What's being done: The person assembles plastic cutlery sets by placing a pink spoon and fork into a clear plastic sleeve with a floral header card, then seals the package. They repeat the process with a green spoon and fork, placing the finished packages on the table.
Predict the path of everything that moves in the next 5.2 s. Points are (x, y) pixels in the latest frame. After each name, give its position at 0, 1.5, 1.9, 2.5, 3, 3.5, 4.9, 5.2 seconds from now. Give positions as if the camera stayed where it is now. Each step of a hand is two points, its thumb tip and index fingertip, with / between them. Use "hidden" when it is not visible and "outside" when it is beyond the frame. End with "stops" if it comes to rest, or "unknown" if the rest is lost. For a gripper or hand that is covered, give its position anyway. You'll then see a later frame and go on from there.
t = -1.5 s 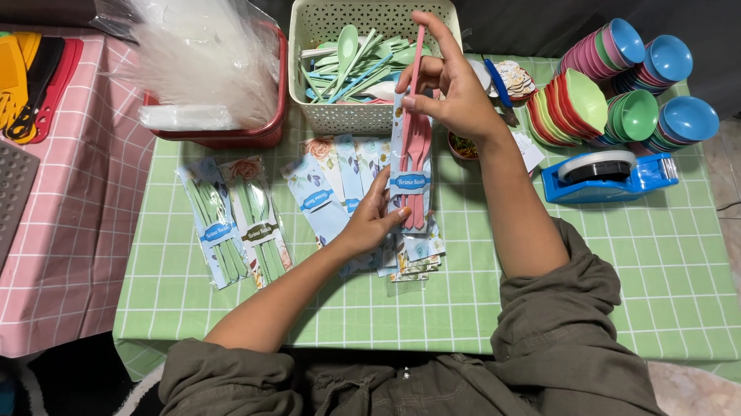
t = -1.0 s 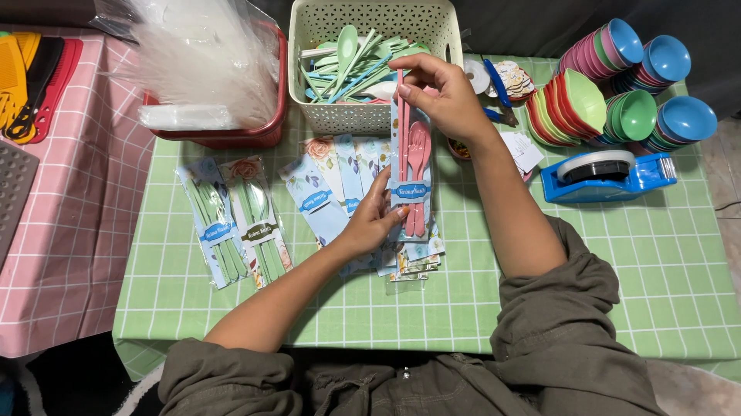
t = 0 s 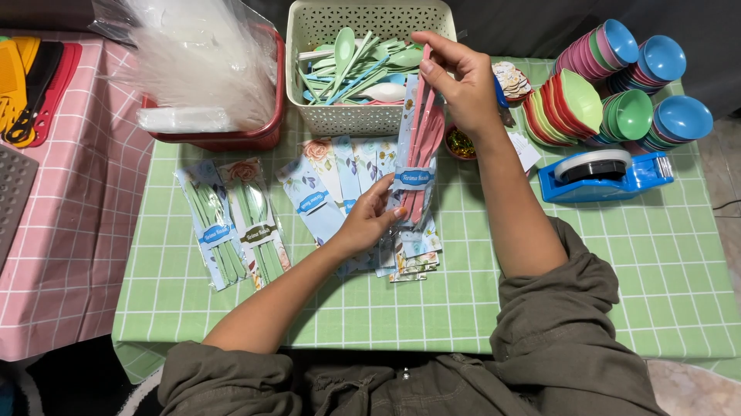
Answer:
pink cutlery set in clear sleeve with floral card: (418, 156) (401, 152) (402, 162) (414, 173) (456, 198) (456, 211) (442, 232) (444, 230)
left hand: (405, 208)/(403, 172) (405, 204)/(385, 163) (393, 196)/(377, 163) (396, 196)/(404, 168) (423, 209)/(426, 176) (440, 198)/(434, 180) (443, 220)/(441, 189) (447, 225)/(437, 178)
right hand: (422, 59)/(414, 39) (422, 83)/(407, 75) (423, 88)/(403, 86) (424, 136)/(421, 87) (466, 160)/(478, 117) (465, 168)/(473, 136) (455, 176)/(458, 161) (459, 172)/(462, 152)

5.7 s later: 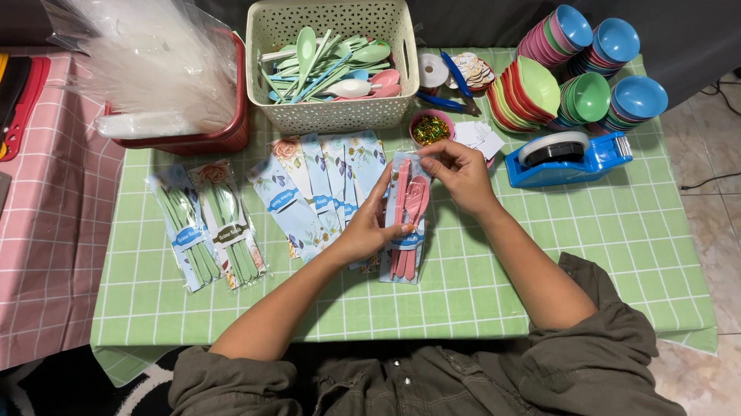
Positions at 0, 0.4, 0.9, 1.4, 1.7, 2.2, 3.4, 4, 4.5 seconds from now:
pink cutlery set in clear sleeve with floral card: (406, 218) (411, 221) (407, 215) (406, 213) (406, 214) (404, 209) (409, 200) (408, 198) (415, 207)
left hand: (412, 228)/(394, 161) (409, 231)/(397, 175) (404, 216)/(397, 164) (401, 217)/(397, 166) (401, 217)/(397, 167) (400, 215)/(398, 176) (409, 213)/(404, 168) (404, 209)/(398, 165) (409, 216)/(411, 176)
right hand: (419, 157)/(418, 148) (469, 126)/(481, 123) (406, 182)/(405, 147) (407, 181)/(403, 159) (409, 179)/(402, 162) (407, 172)/(410, 151) (424, 162)/(425, 145) (428, 153)/(428, 130) (454, 141)/(445, 123)

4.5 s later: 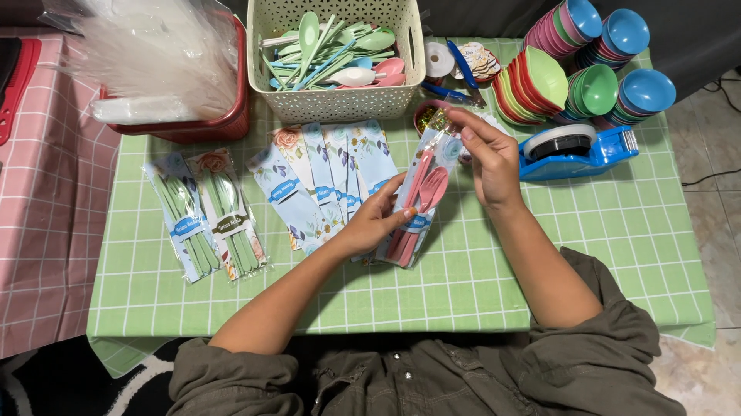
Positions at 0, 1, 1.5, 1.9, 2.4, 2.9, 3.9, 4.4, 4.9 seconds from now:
left hand: (414, 208)/(416, 167) (410, 203)/(411, 168) (410, 203)/(411, 168) (408, 201)/(409, 165) (410, 204)/(412, 168) (417, 209)/(421, 174) (411, 205)/(424, 189) (405, 198)/(419, 179) (398, 193)/(410, 174)
right hand: (462, 131)/(453, 113) (431, 164)/(438, 171) (435, 155)/(433, 166) (429, 160)/(431, 173) (421, 163)/(430, 168) (452, 135)/(448, 136) (447, 145)/(447, 124) (434, 164)/(430, 120) (473, 150)/(442, 159)

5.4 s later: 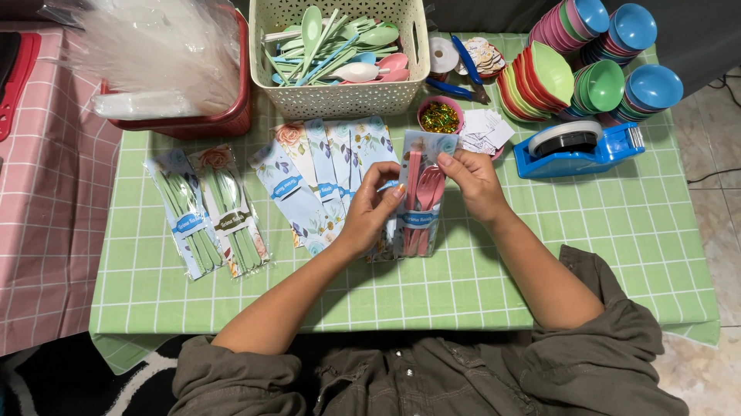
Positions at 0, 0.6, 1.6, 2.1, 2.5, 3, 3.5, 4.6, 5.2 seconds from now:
pink cutlery set in clear sleeve with floral card: (423, 194) (408, 214) (409, 217) (410, 217) (389, 222) (387, 218) (385, 214) (390, 220) (389, 219)
left hand: (399, 187)/(402, 167) (394, 177)/(396, 161) (395, 178)/(400, 164) (397, 179)/(383, 157) (381, 173)/(388, 163) (373, 169)/(378, 165) (365, 170)/(370, 165) (377, 173)/(380, 163) (377, 175)/(374, 162)
right hand: (437, 151)/(436, 178) (421, 176)/(413, 178) (440, 154)/(431, 151) (417, 174)/(431, 178) (388, 199)/(388, 176) (394, 180)/(389, 170) (375, 100)/(374, 101) (392, 152)/(390, 151) (389, 178)/(386, 179)

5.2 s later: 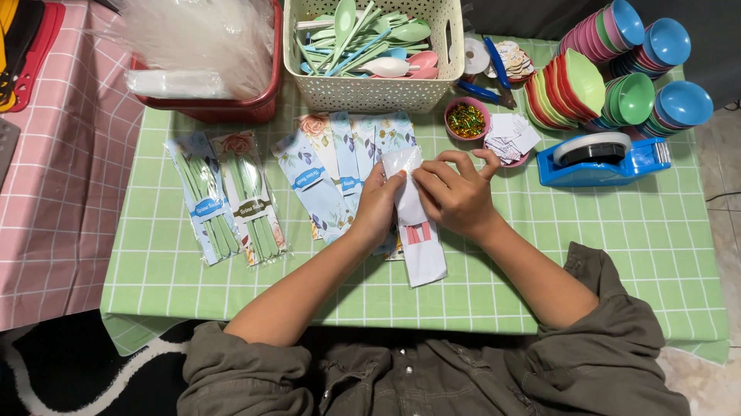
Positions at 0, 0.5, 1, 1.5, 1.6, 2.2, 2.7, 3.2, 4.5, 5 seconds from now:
pink cutlery set in clear sleeve with floral card: (415, 217) (415, 218) (416, 215) (423, 212) (428, 215) (420, 208) (244, 211) (243, 194) (228, 199) (228, 199)
left hand: (405, 172)/(400, 159) (404, 174)/(403, 160) (406, 172)/(409, 159) (411, 170)/(419, 153) (400, 167)/(423, 153) (419, 168)/(406, 133) (247, 167)/(201, 150) (288, 214)/(224, 171) unknown
right hand: (419, 175)/(417, 176) (418, 185)/(414, 183) (429, 180)/(430, 179) (425, 168)/(442, 148) (427, 164)/(438, 153) (451, 152)/(449, 138) (434, 161)/(432, 157) (426, 167)/(423, 165) (425, 164)/(418, 161) (425, 163)/(418, 161)

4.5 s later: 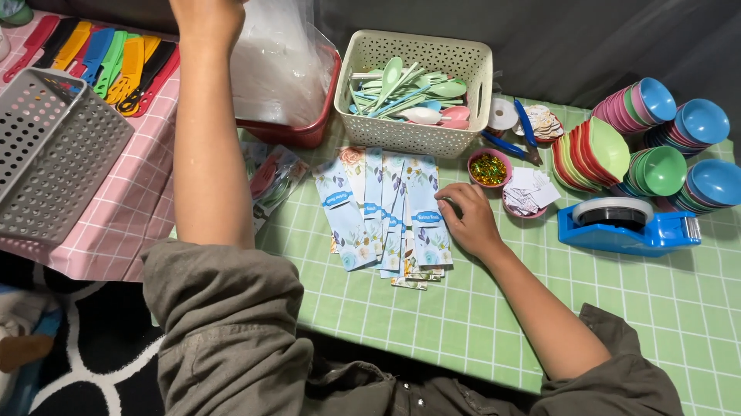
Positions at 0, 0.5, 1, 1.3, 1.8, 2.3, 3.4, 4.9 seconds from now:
empty clear plastic sleeve: hidden hidden hidden (322, 120) (424, 259) (423, 272) (382, 259) (390, 272)
blue floral header card: (426, 210) (426, 210) (426, 210) (426, 210) (426, 210) (426, 210) (470, 184) (500, 174)
right hand: (440, 201)/(435, 197) (439, 200)/(434, 198) (439, 201)/(434, 196) (441, 203)/(437, 197) (449, 198)/(440, 195) (440, 209)/(442, 182) (469, 185)/(475, 178) (487, 181)/(499, 166)

